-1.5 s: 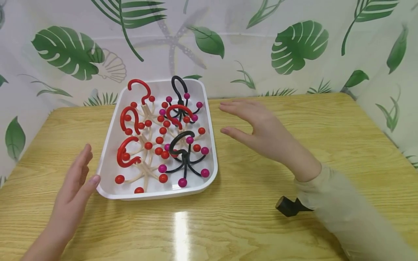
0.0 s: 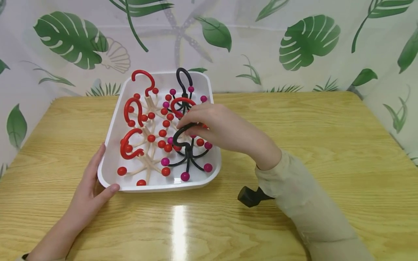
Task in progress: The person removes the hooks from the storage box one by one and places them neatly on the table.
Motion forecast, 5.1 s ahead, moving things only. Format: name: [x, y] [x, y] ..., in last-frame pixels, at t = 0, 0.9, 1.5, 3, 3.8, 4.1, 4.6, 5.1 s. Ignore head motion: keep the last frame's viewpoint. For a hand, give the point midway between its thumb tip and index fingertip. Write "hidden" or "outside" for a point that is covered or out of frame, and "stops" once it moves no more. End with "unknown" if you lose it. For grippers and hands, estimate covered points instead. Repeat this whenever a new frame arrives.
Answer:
black hook with magenta balls: [188, 151] [227, 114] [250, 96] [238, 99] stops
red and beige hook: [185, 123] [185, 123] [185, 123] [185, 123] [187, 127] [189, 125] [204, 109] [253, 90]
right hand: [192, 134] [238, 78] [257, 69] [243, 67] [201, 104] [202, 103] [223, 78] [275, 51]

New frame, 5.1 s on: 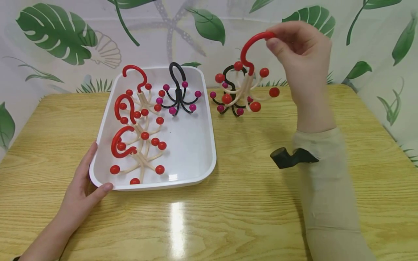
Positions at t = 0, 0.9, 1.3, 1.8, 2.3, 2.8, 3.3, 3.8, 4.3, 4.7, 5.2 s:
red and beige hook: [247, 84] [273, 87] [269, 93] [265, 98] [262, 99] stops
red and beige hook: [140, 157] [140, 157] [140, 157] [140, 157] [140, 157] [140, 157] [140, 157] [139, 157] [137, 147] [164, 139] [218, 118]
right hand: [270, 44] [289, 56] [280, 66] [276, 73] [279, 72] [247, 59] [139, 124] [132, 137] [132, 120] [163, 97] [228, 80]

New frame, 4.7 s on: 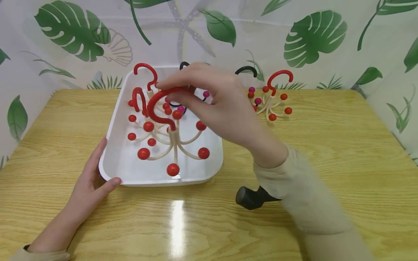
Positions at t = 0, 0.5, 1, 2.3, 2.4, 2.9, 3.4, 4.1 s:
red and beige hook: [174, 137] [227, 119] [249, 117] [242, 122] stops
right hand: [177, 96] [240, 81] [257, 86] [249, 96] [249, 97] [228, 93] [175, 98] [149, 98]

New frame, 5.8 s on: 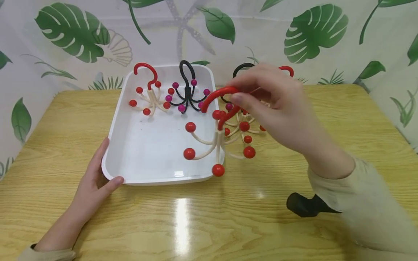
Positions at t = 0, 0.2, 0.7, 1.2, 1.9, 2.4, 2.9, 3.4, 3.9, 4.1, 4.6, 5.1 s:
red and beige hook: [219, 136] [239, 132] [283, 119] [293, 110] [290, 115] [284, 122] stops
right hand: [239, 100] [257, 98] [308, 79] [312, 78] [304, 86] [297, 93] [298, 91] [273, 77] [209, 74] [196, 74] [188, 75] [193, 74]

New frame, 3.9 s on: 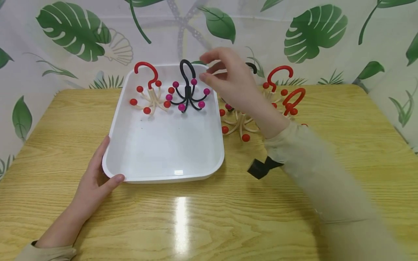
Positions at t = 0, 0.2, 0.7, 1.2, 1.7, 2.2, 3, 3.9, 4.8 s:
black hook with magenta balls: [187, 91] [187, 91] [188, 92] [188, 92] [183, 86] [194, 103] [248, 125] [252, 139] [249, 142]
right hand: [209, 73] [196, 73] [189, 74] [193, 74] [189, 67] [209, 75] [260, 97] [262, 117] [259, 119]

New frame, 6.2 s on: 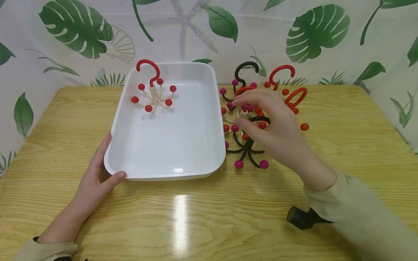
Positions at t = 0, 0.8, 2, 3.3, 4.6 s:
red and beige hook: [153, 92] [153, 92] [153, 92] [156, 93] [193, 119]
right hand: [239, 116] [180, 100] [169, 74] [166, 82] [218, 101]

